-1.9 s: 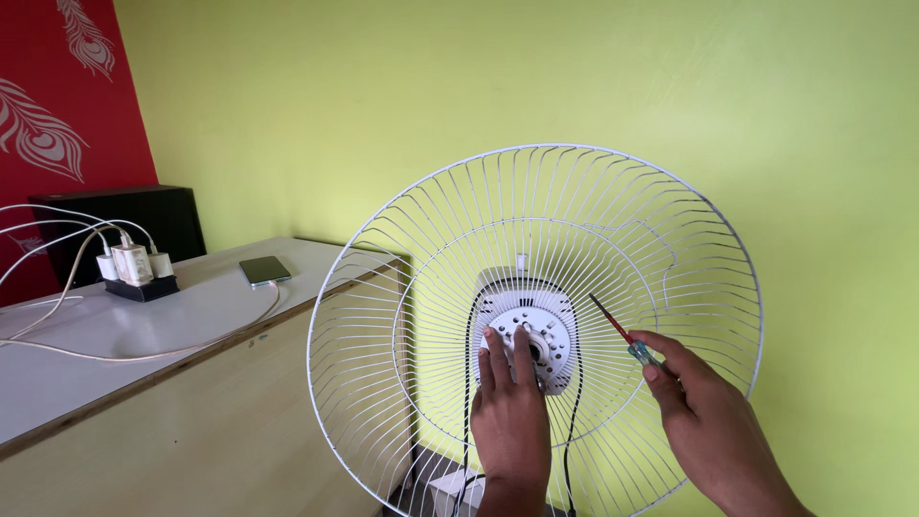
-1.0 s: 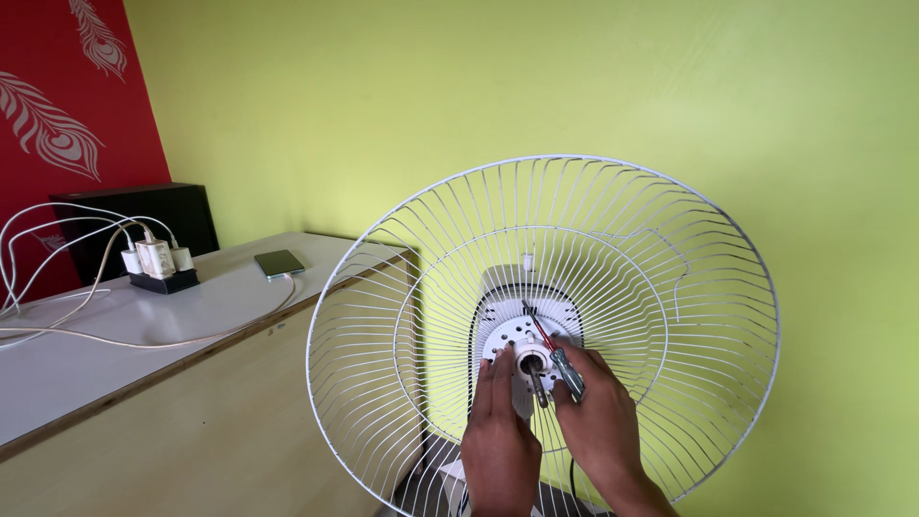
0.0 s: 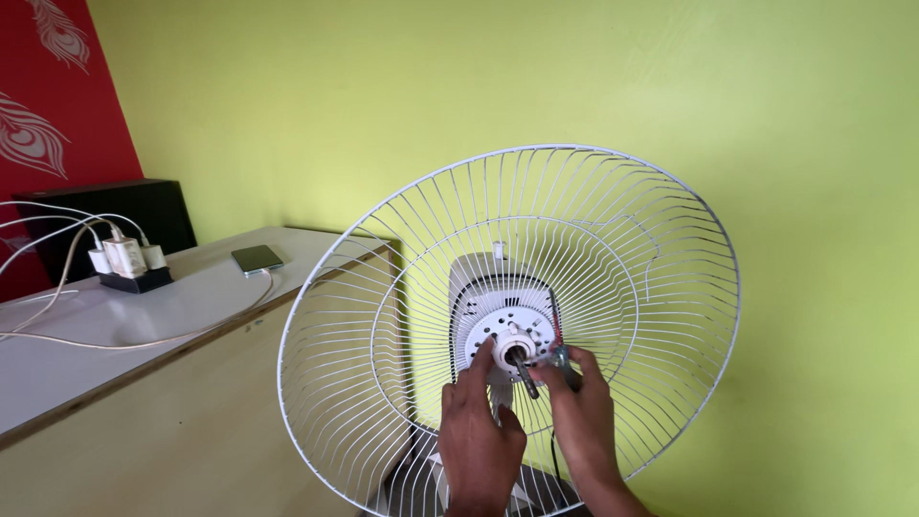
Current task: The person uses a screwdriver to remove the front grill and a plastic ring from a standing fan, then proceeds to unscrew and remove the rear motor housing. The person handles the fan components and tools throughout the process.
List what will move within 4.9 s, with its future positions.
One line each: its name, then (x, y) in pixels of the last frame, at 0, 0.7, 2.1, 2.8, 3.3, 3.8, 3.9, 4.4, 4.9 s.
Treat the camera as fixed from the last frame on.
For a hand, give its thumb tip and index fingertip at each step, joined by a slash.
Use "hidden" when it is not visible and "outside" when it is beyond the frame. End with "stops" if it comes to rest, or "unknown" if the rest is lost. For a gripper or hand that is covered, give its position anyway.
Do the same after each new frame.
green-handled screwdriver with red shaft: (561, 353) (561, 342) (580, 321) (561, 356) (559, 349) (595, 351) (575, 351) (446, 262) (367, 274)
white plastic locking ring: (515, 352) (526, 355) (535, 343) (524, 351) (520, 353) (528, 353) (528, 353) (520, 350) (525, 344)
left hand: (501, 417)/(483, 338) (524, 379)/(504, 345) (522, 377)/(526, 320) (505, 372)/(514, 322) (508, 373)/(503, 329) (512, 370)/(500, 335) (524, 343)/(505, 320) (453, 270)/(453, 271) (412, 224)/(413, 208)
right hand: (538, 362)/(550, 351) (526, 327)/(534, 377) (560, 320)/(560, 337) (534, 329)/(533, 379) (521, 331)/(538, 375) (574, 339)/(579, 358) (562, 347)/(571, 347) (532, 345)/(556, 349) (499, 332)/(543, 333)

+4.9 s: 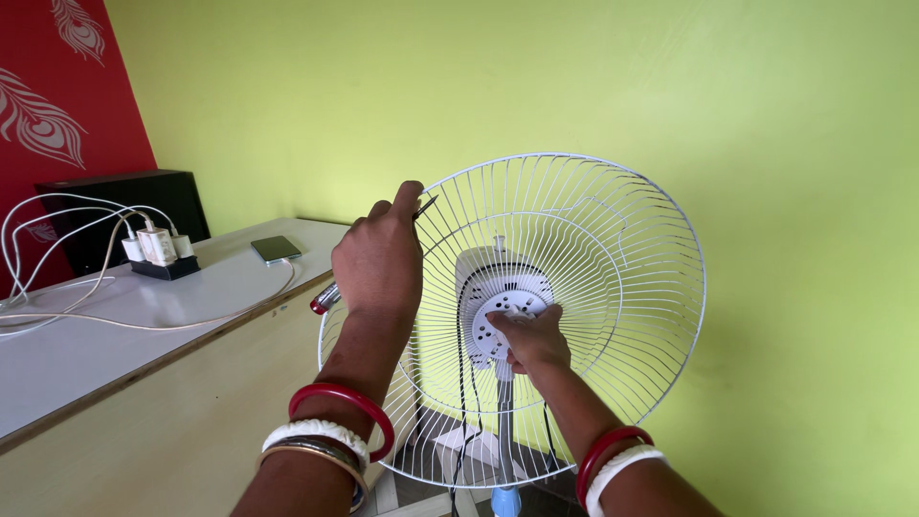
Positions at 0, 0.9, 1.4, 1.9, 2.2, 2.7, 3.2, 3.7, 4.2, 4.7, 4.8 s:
white plastic locking ring: (515, 327) (519, 332) (511, 328) (515, 329) (518, 330) (518, 330) (515, 330) (519, 326) (524, 326) (539, 352) (543, 355)
left hand: (408, 215)/(409, 199) (386, 231)/(400, 206) (391, 234)/(406, 206) stops
right hand: (490, 316)/(532, 318) (507, 305)/(507, 327) (490, 343)/(513, 290) (494, 345)/(516, 310) (501, 312)/(539, 321) (509, 308)/(535, 318) (499, 316)/(538, 316) (501, 334)/(534, 309) (509, 345)/(531, 310) (523, 366)/(550, 332) (526, 368)/(553, 335)

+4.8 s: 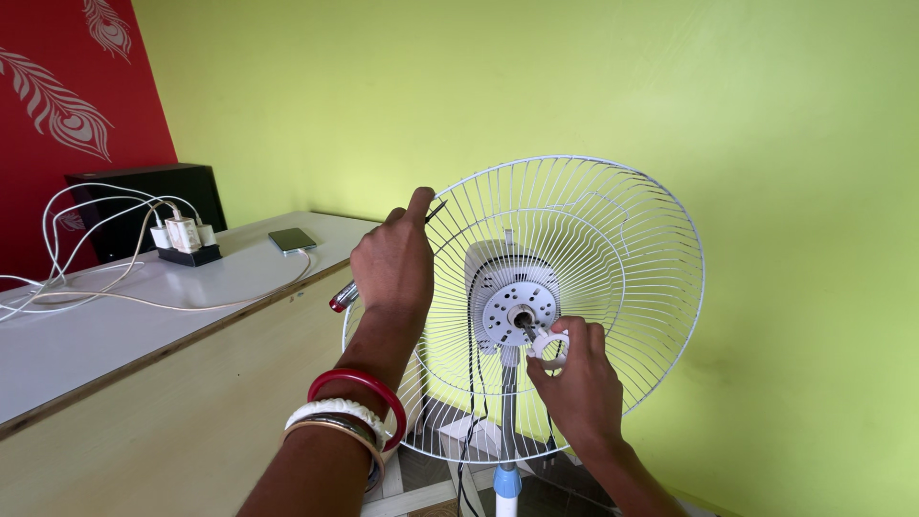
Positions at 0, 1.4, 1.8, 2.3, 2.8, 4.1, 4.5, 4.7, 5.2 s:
green-handled screwdriver with red shaft: (381, 261) (381, 274) (372, 268) (447, 263) outside outside outside outside (590, 380)
white wire rear fan grille: (521, 313) (516, 311) (513, 307) (513, 292) stops
white plastic locking ring: (550, 348) (600, 336) (660, 337) outside outside outside hidden hidden hidden
left hand: (403, 233)/(418, 206) (418, 236)/(415, 203) (412, 239)/(408, 181) (483, 227)/(515, 179) outside outside outside outside (595, 323)/(613, 299)
right hand: (533, 360)/(560, 330) (617, 324)/(573, 323) (662, 317)/(610, 311) (870, 362)/(777, 336) outside outside outside outside (647, 373)/(652, 349)

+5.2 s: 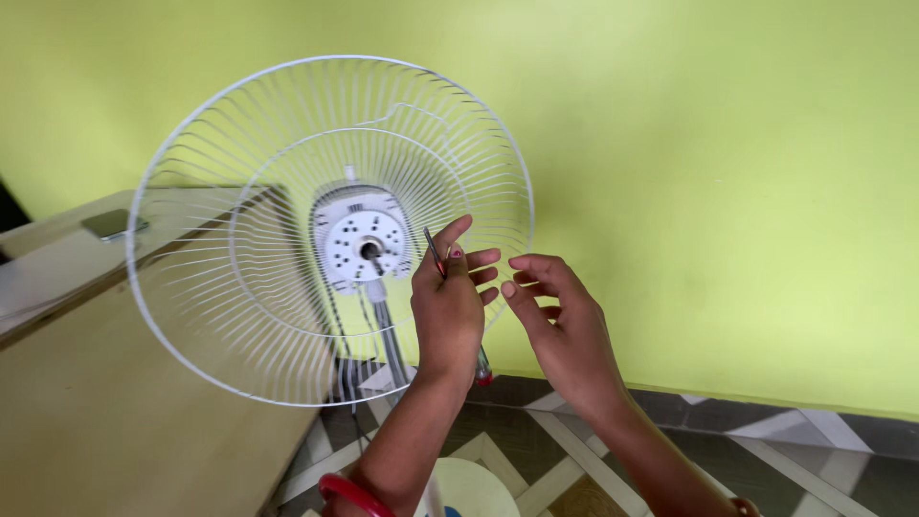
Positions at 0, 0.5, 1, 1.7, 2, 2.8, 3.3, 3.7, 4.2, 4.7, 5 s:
green-handled screwdriver with red shaft: (459, 310) (314, 252) (89, 290) (120, 329) (108, 333) (316, 213) (550, 284) (732, 321) (872, 396) outside outside
white wire rear fan grille: (363, 246) (365, 240) (378, 248) (374, 255) (378, 260) (547, 249) (826, 370) outside outside outside outside
left hand: (454, 248)/(471, 220) (321, 247)/(322, 224) (151, 220)/(91, 177) (158, 259)/(158, 256) (150, 258)/(151, 251) (339, 195)/(338, 207) (579, 265)/(576, 292) (774, 318)/(757, 353) outside/(893, 437) outside outside
right hand: (510, 289)/(515, 264) (371, 253)/(396, 219) (473, 179)/(489, 127) (559, 194)/(550, 209) (570, 193)/(557, 205) (774, 176)/(772, 185) outside outside unknown

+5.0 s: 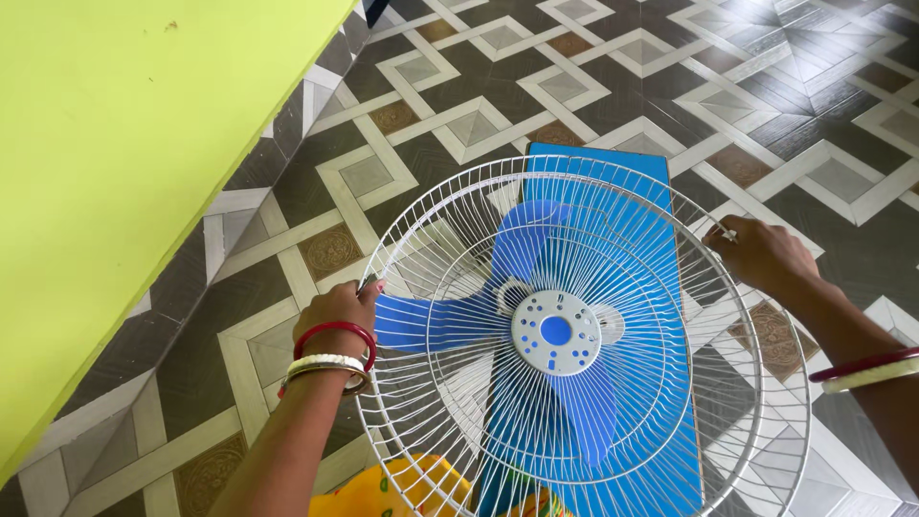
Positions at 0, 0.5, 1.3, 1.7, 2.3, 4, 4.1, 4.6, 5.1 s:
green-handled screwdriver with red shaft: (365, 286) (351, 273) outside outside outside outside outside outside outside
white wire rear fan grille: (556, 332) (557, 330) (384, 364) hidden hidden hidden hidden hidden hidden
left hand: (380, 279)/(363, 302) (390, 263)/(359, 295) outside outside unknown
right hand: (707, 239)/(716, 240) (700, 236)/(721, 219) outside outside outside outside/(7, 359) outside (21, 356)/(19, 364) outside

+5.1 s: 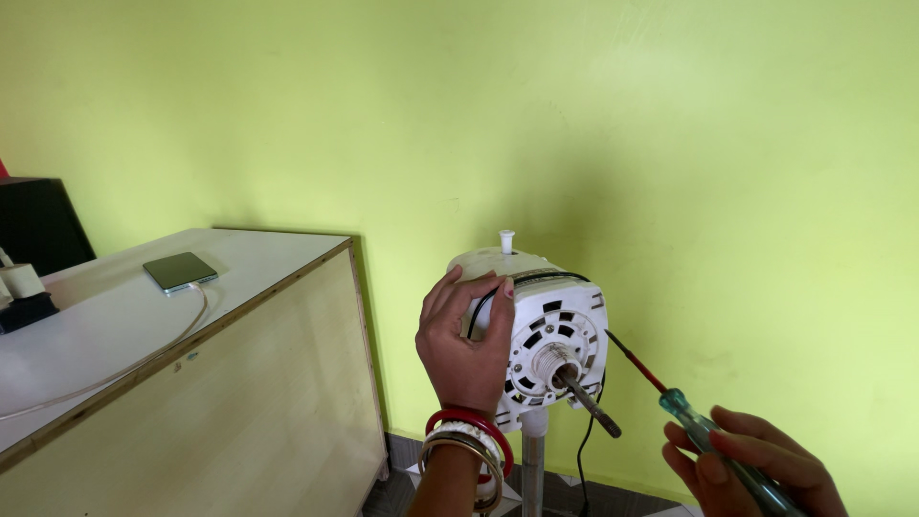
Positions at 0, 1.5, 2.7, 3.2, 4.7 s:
green-handled screwdriver with red shaft: (689, 416) (710, 413) (683, 390) (698, 407) (586, 386)
left hand: (505, 289)/(500, 282) (495, 290)/(491, 281) (484, 302)/(465, 301) (488, 300)/(478, 283) (498, 290)/(493, 278)
right hand: (718, 454)/(725, 433) (724, 409)/(738, 407) (682, 388)/(667, 374) (694, 407)/(679, 386) (580, 399)/(584, 369)

